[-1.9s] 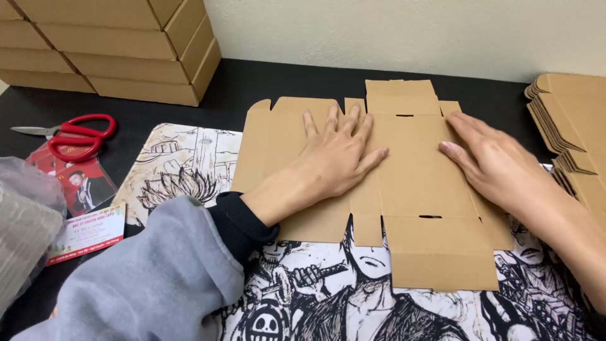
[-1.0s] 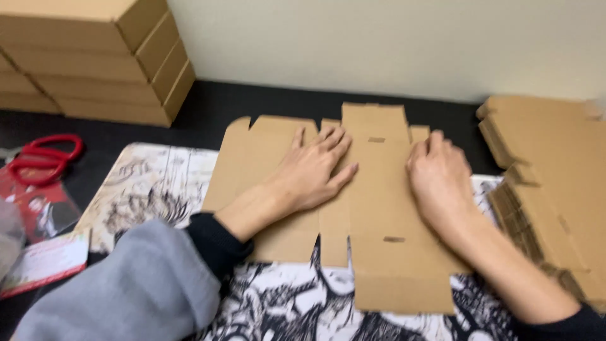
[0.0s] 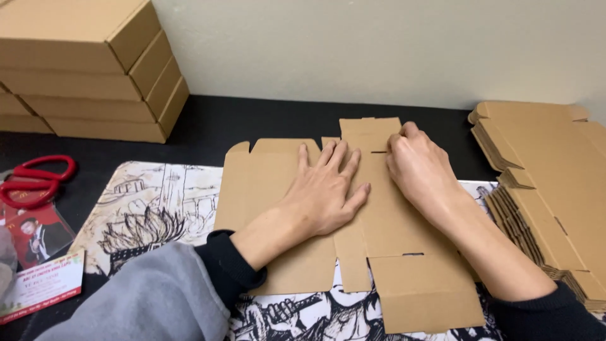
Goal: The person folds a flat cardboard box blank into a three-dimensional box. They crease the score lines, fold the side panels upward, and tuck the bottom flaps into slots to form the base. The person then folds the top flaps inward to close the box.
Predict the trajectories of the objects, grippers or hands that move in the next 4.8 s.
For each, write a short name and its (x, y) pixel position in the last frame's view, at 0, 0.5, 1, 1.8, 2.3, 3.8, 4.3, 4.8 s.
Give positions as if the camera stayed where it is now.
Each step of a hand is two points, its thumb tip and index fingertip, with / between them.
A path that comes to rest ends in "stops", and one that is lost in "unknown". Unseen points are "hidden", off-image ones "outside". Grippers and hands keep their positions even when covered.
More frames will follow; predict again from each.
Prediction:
left hand: (367, 186)/(358, 154) (369, 187)/(361, 154) (372, 185)/(361, 153) (357, 179)/(346, 147) (357, 180)/(347, 144) (361, 257)/(369, 163) (362, 257)/(368, 163) (368, 257)/(370, 162)
right hand: (398, 155)/(395, 152) (388, 147)/(389, 144) (366, 151)/(357, 146) (408, 171)/(395, 152) (414, 213)/(397, 166) (441, 246)/(407, 163) (457, 248)/(415, 163) (421, 247)/(402, 163)

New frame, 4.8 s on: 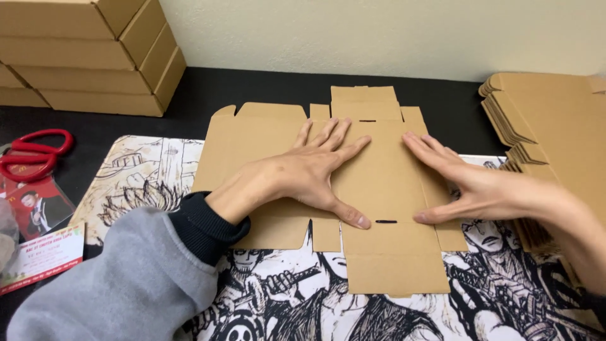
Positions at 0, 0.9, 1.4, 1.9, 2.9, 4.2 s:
left hand: (365, 229)/(369, 135) (381, 217)/(376, 138) (384, 215)/(374, 135) (386, 215)/(375, 134) (373, 224)/(366, 130) (338, 229)/(339, 123)
right hand: (420, 221)/(403, 136) (411, 214)/(408, 130) (444, 246)/(408, 143) (434, 254)/(404, 145) (360, 253)/(359, 149) (366, 222)/(349, 125)

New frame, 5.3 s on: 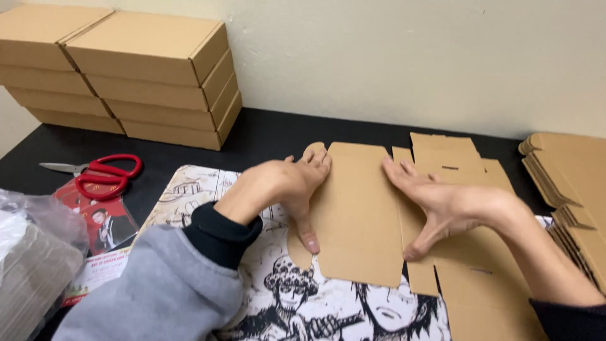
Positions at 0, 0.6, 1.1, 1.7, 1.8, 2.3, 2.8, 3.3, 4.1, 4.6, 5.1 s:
left hand: (315, 253)/(328, 149) (303, 255)/(324, 148) (302, 253)/(321, 151) (301, 261)/(316, 170) (311, 258)/(318, 173) (315, 254)/(318, 160) (300, 252)/(315, 173) (324, 186)/(327, 190) (363, 193)/(363, 167) (374, 186)/(358, 162) (364, 191)/(390, 173)
right hand: (409, 261)/(387, 158) (388, 269)/(365, 164) (319, 249)/(321, 152) (309, 224)/(318, 157) (314, 215)/(319, 154) (341, 198)/(371, 156) (351, 202)/(368, 161) (361, 208)/(377, 170) (401, 169)/(408, 151) (405, 178)/(405, 161) (424, 183)/(419, 163)

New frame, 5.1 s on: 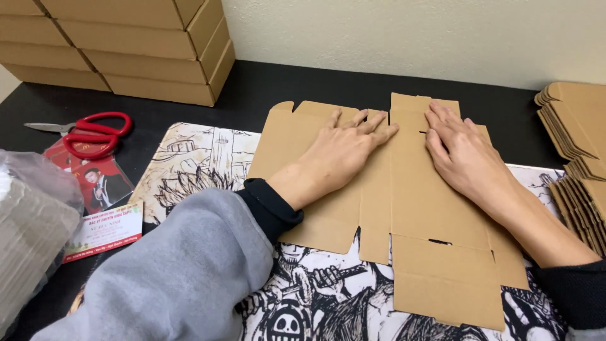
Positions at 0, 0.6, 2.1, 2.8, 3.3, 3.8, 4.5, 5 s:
flat brown cardboard box blank: (383, 180) (383, 180) (383, 180) (385, 162) (397, 138) outside outside outside
left hand: (368, 143)/(395, 124) (359, 145)/(391, 124) (401, 216)/(392, 123) (406, 228)/(400, 133) (394, 115)/(385, 67) (446, 180)/(445, 139) (430, 105)/(440, 127) (447, 94)/(460, 123)
right hand: (431, 133)/(427, 112) (433, 143)/(427, 119) (484, 251)/(458, 149) (506, 160)/(484, 129) (552, 164)/(507, 126) outside (313, 207)/(286, 193) (224, 274)/(203, 269)

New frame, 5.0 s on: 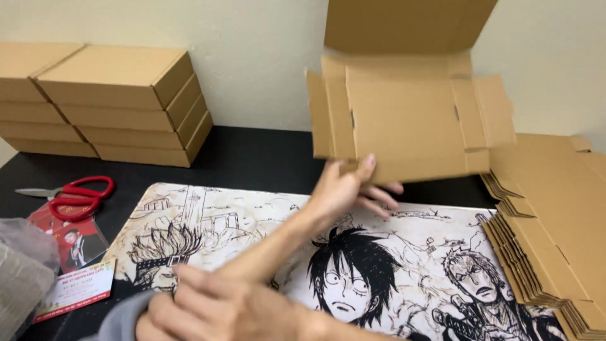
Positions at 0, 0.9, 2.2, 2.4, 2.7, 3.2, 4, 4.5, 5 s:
flat brown cardboard box blank: (398, 78) (357, 90) (362, 98) (369, 99) (359, 93) (360, 95) (361, 93) (364, 96) (366, 97)
left hand: (375, 152)/(394, 173) (321, 183)/(326, 188) (317, 183)/(318, 188) (322, 187)/(317, 187) (316, 182)/(308, 185) (325, 176)/(315, 187) (320, 181)/(315, 181) (327, 195)/(328, 218) (324, 194)/(328, 207)
right hand: (172, 315)/(157, 313) (419, 180)/(425, 188) (413, 194)/(417, 197) (419, 194)/(438, 211) (416, 191)/(446, 211) (415, 194)/(419, 195) (423, 194)/(427, 190) (438, 185)/(444, 177) (437, 185)/(463, 187)

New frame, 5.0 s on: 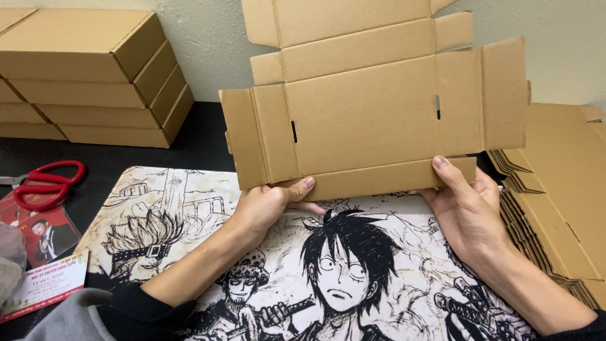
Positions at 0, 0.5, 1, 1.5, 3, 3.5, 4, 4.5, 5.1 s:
flat brown cardboard box blank: (359, 64) (364, 71) (378, 68) (395, 66) (321, 120) (312, 115) (292, 106) (289, 105) (303, 110)
left hand: (314, 176)/(319, 190) (328, 188)/(330, 182) (318, 175)/(306, 150) (322, 174)/(313, 167) (341, 185)/(299, 197) (337, 197)/(292, 193) (337, 187)/(298, 184) (334, 185)/(303, 179) (344, 195)/(314, 186)
right hand: (438, 163)/(466, 165) (435, 166)/(449, 164) (424, 173)/(423, 174) (427, 169)/(428, 172) (407, 170)/(408, 156) (395, 179)/(395, 173) (396, 176)/(394, 172) (412, 177)/(407, 175) (393, 183)/(390, 177)

